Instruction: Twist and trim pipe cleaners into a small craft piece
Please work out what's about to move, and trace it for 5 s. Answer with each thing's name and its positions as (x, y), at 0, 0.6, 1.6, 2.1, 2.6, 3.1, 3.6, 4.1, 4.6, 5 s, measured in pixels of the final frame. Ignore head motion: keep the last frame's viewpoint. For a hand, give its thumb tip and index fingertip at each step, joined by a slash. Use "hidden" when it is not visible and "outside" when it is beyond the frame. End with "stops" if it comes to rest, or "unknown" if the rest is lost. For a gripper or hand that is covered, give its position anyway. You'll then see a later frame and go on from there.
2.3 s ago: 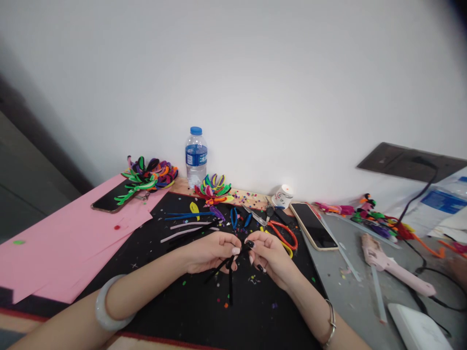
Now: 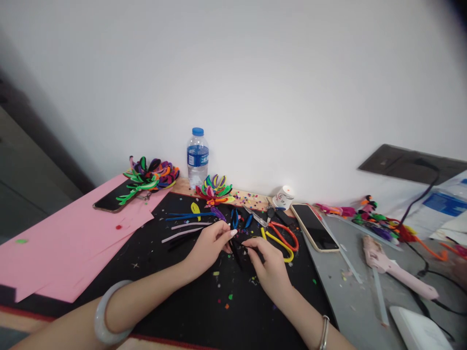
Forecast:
black pipe cleaner craft piece: (236, 245) (242, 251) (245, 246) (245, 247) (242, 243) (242, 245) (244, 236) (245, 246) (246, 242) (244, 242)
left hand: (237, 231)/(230, 239) (242, 239)/(235, 248) (241, 247)/(242, 237) (241, 242)/(231, 232) (240, 235)/(239, 233) (242, 244)/(238, 237) (234, 231)/(223, 227) (240, 246)/(237, 250) (240, 242)/(237, 252) (242, 240)/(236, 243)
right hand: (250, 249)/(243, 248) (249, 246)/(249, 249) (252, 243)/(252, 248) (250, 239)/(251, 244) (242, 251)/(242, 251) (250, 242)/(249, 251) (255, 234)/(256, 245) (252, 247)/(247, 252) (257, 239)/(255, 252) (249, 238)/(252, 249)

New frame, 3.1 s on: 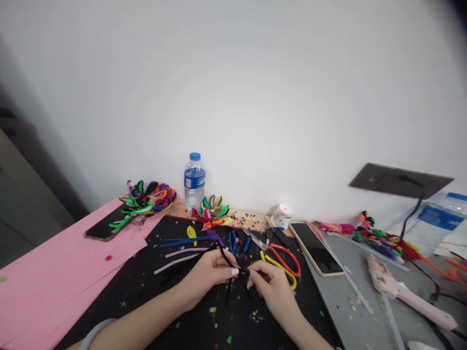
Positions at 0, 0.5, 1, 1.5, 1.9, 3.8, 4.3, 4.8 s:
black pipe cleaner craft piece: (240, 273) (241, 263) (243, 275) (244, 269) (242, 270) (244, 267) (243, 271) (242, 275)
left hand: (239, 272)/(236, 264) (231, 257)/(220, 253) (238, 275)/(235, 279) (238, 270)/(235, 282) (239, 268)/(233, 271) (238, 266)/(225, 272) unknown
right hand: (248, 269)/(247, 280) (253, 260)/(255, 272) (250, 276)/(245, 282) (255, 266)/(254, 280) (247, 264)/(251, 277) unknown

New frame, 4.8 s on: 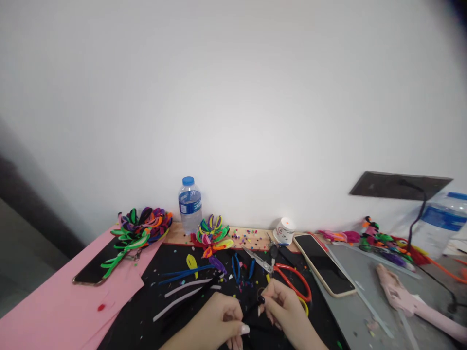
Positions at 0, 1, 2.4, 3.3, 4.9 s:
black pipe cleaner craft piece: (250, 313) (245, 306) outside outside (226, 340)
bunch of straight black pipe cleaners: (187, 304) (187, 304) (184, 301) (235, 278) hidden
left hand: (249, 329)/(241, 331) (242, 291)/(234, 304) outside outside (223, 338)/(224, 345)
right hand: (258, 295)/(265, 307) (252, 311)/(253, 303) (214, 286)/(213, 287) (248, 293)/(250, 297) unknown

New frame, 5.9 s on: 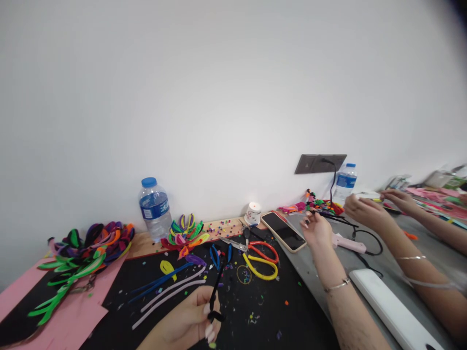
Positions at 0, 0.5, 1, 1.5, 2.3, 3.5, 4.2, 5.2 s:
black pipe cleaner craft piece: (213, 309) (215, 305) (215, 268) (225, 274) (224, 286) (222, 280) (222, 280) (223, 274)
left hand: (211, 307)/(212, 315) (212, 303)/(213, 312) (214, 269)/(212, 282) (223, 280)/(220, 295) (224, 300)/(218, 316) (218, 274)/(217, 288) (219, 276)/(220, 285) (218, 272)/(214, 292)
right hand: (314, 211)/(313, 211) (318, 210)/(318, 211) (259, 242)/(259, 235) (225, 267)/(226, 272) (221, 282)/(235, 287) (225, 270)/(230, 281) (222, 279)/(223, 286) (226, 269)/(233, 280)

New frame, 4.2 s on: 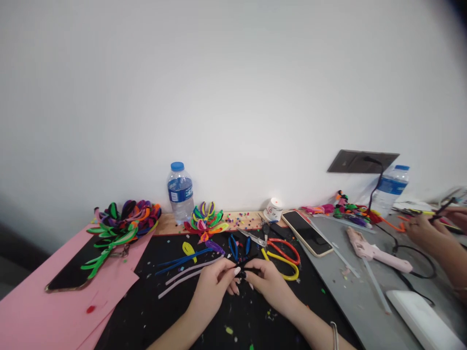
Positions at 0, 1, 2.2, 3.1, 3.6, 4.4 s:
left hand: (239, 268)/(239, 276) (238, 264)/(233, 282) (245, 282)/(237, 305) (246, 290)/(236, 307) (237, 267)/(233, 286) (241, 265)/(240, 278)
right hand: (242, 271)/(242, 277) (246, 262)/(253, 273) (247, 262)/(252, 274) (245, 267)/(250, 274) (251, 259)/(257, 268) (248, 261)/(254, 272)

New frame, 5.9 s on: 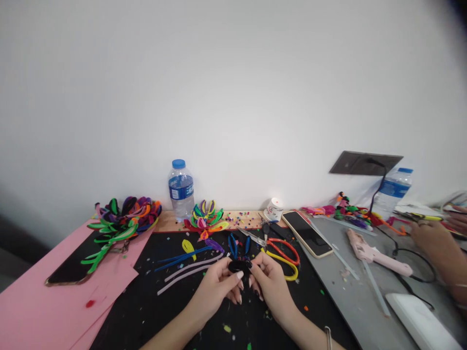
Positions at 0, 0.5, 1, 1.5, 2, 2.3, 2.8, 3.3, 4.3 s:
black pipe cleaner craft piece: (240, 267) (242, 273) (243, 267) (244, 268) (245, 269) (245, 270) (243, 264) (243, 264) (241, 277)
left hand: (246, 272)/(243, 272) (248, 284)/(251, 275) (241, 266)/(239, 275) (240, 265)/(239, 270) (243, 272)/(239, 279) (246, 276)/(239, 283) (236, 264)/(236, 266) (234, 265)/(235, 261) (239, 278)/(247, 286)
right hand: (249, 260)/(254, 270) (248, 260)/(253, 269) (249, 259)/(254, 268) (248, 260)/(252, 268) (249, 260)/(252, 268) (248, 259)/(252, 268) (250, 256)/(250, 267) (252, 254)/(254, 264) (241, 274)/(246, 283)

